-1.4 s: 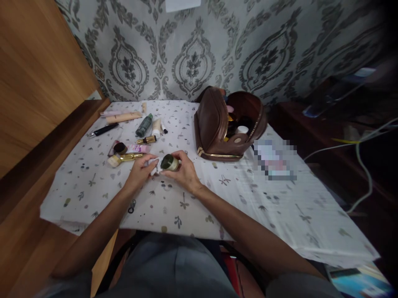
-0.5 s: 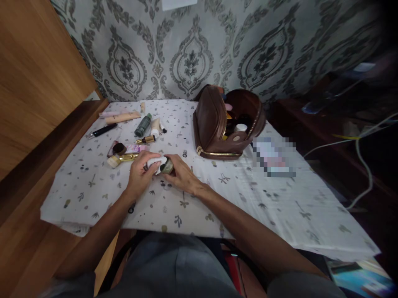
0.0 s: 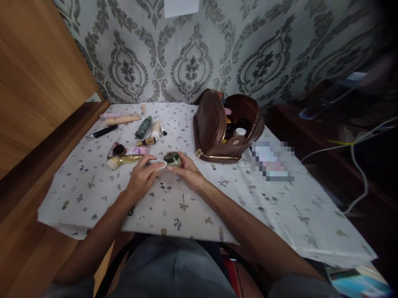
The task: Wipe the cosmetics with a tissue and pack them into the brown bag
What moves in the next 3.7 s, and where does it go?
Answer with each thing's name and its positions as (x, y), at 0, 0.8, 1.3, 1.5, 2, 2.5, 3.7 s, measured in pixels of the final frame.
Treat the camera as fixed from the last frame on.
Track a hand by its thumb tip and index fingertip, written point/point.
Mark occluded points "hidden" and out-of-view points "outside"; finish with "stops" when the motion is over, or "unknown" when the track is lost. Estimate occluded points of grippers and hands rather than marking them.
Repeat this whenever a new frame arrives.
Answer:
small jar with dark green lid: (172, 159) (172, 161) (164, 167) (165, 163) (172, 158) (165, 165) (170, 156)
left hand: (158, 167)/(165, 165) (159, 164)/(161, 161) (154, 162)/(160, 158) (157, 163)/(160, 160) (164, 169)/(162, 168) (153, 160)/(152, 159) (161, 167)/(164, 163)
right hand: (167, 167)/(168, 154) (168, 165)/(168, 154) (164, 173)/(163, 161) (166, 171)/(166, 158) (165, 167)/(175, 155) (164, 169)/(165, 161) (170, 162)/(173, 155)

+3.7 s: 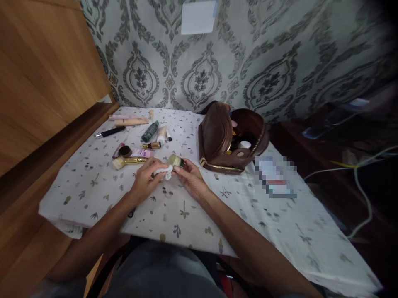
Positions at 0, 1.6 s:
small jar with dark green lid: (176, 161) (196, 157)
right hand: (175, 167)/(178, 161) (192, 168)/(194, 147)

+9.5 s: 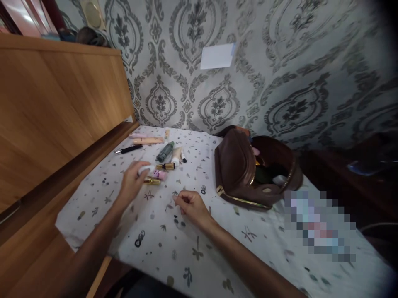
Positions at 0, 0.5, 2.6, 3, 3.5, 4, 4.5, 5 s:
white tissue: (143, 170) (137, 162) hidden (160, 180) (166, 189) (144, 166) (153, 175) (165, 186)
pink and white tube: (158, 175) (158, 175) (159, 173) (167, 174) (182, 187) (172, 185) (174, 185) (171, 177)
small amber and gold bottle: (165, 166) (165, 166) (165, 166) (165, 166) (165, 166) (165, 166) (165, 166) (177, 170)
left hand: (148, 168)/(151, 165) (140, 161)/(142, 159) (167, 174)/(165, 173) (169, 167)/(167, 161) (175, 185)/(174, 174) (149, 165)/(151, 162) (162, 166)/(163, 166) (170, 172)/(170, 170)
right hand: (172, 195)/(179, 207) (173, 201)/(180, 213) (173, 204)/(180, 214) (186, 195)/(181, 183) (191, 189)/(191, 191) (181, 194)/(174, 184) (188, 198)/(185, 186) (190, 195)/(189, 176)

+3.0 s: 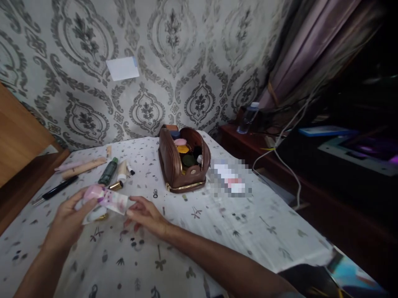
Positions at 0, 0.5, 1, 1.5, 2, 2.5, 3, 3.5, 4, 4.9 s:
white tissue: (93, 214) (108, 218) (73, 204) (86, 210) (101, 217) (119, 225) (118, 218) (133, 222) (120, 228) (125, 225)
pink and white tube: (109, 199) (131, 204) (122, 206) (126, 204) (122, 201) stops
small amber and gold bottle: (115, 186) (115, 186) (115, 186) (115, 186) (120, 189) (137, 220) (136, 219) (136, 206) (129, 220) (133, 211)
left hand: (99, 194)/(101, 187) (116, 208)/(115, 195) (80, 200)/(86, 195) (105, 191)/(108, 190) (108, 197)/(110, 194) (127, 213)/(118, 227) (118, 199)/(125, 209) (139, 217)/(134, 207) (127, 217)/(126, 219) (131, 214)/(129, 224)
right hand: (124, 215)/(125, 201) (132, 204)/(138, 203) (131, 212)/(122, 205) (140, 212)/(134, 201) (138, 209)/(129, 191) (133, 224)/(129, 218) (124, 231)/(127, 223) (136, 224)/(133, 220) (127, 251)/(129, 230) (127, 225)/(131, 209)

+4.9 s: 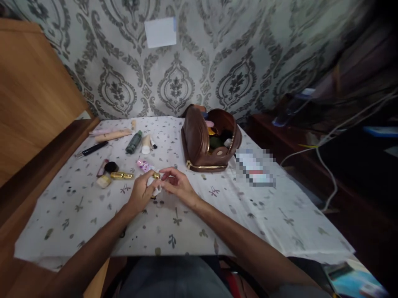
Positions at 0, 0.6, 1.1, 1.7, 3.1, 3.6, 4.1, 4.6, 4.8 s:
white tissue: (154, 185) (154, 183) (156, 184) (173, 188) (217, 168) (215, 169) (214, 171) (207, 171) (205, 171)
small amber and gold bottle: (159, 176) (157, 195) (167, 179) (185, 179) (234, 141) (221, 144) (213, 155) (214, 152) (213, 151)
left hand: (160, 177)/(156, 185) (159, 174)/(156, 177) (170, 187)/(169, 179) (181, 191)/(187, 175) (213, 165)/(225, 155) (214, 165)/(222, 160) (209, 164)/(218, 160) (203, 166)/(215, 158) (202, 166)/(214, 158)
right hand: (157, 184)/(158, 174) (158, 186)/(157, 180) (167, 173)/(172, 171) (196, 170)/(191, 170) (237, 137)/(232, 131) (225, 138)/(220, 139) (218, 152)/(224, 157) (218, 152)/(217, 151) (218, 152)/(214, 146)

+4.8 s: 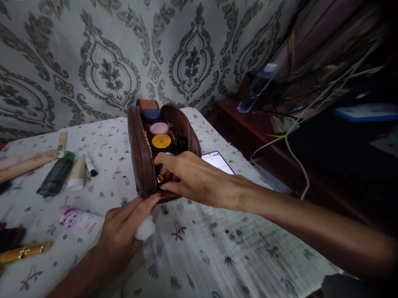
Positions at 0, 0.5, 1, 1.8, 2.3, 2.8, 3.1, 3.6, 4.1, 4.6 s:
white tissue: (145, 228) (143, 228) (121, 229) (68, 222) (61, 223) (43, 210) (48, 215) (56, 222) (54, 244) (25, 229)
pink and white tube: (81, 223) (81, 223) (81, 223) (81, 223) (81, 232) (73, 232) (70, 234) (70, 247) (70, 247) hidden
small amber and gold bottle: (161, 178) (162, 186) (160, 185) (157, 183) stops
cream tube with white cap: (77, 174) (77, 174) (77, 174) (77, 174) (77, 174) (77, 174) (79, 169) (85, 193) (90, 225) (76, 268)
left hand: (144, 212)/(159, 197) (141, 212)/(158, 201) (124, 213)/(138, 203) (75, 218)/(74, 201) (69, 216)/(68, 218) (47, 207)/(50, 208) (78, 177)/(68, 174) (65, 222)/(67, 200) (90, 252)/(73, 224) (31, 221)/(54, 219)
right hand: (164, 184)/(157, 176) (166, 186)/(167, 193) (164, 184)/(170, 194) (111, 264)/(110, 258) (88, 253)/(79, 229) (87, 239)/(74, 226) (89, 232)/(79, 223) (74, 218)/(82, 205) unknown

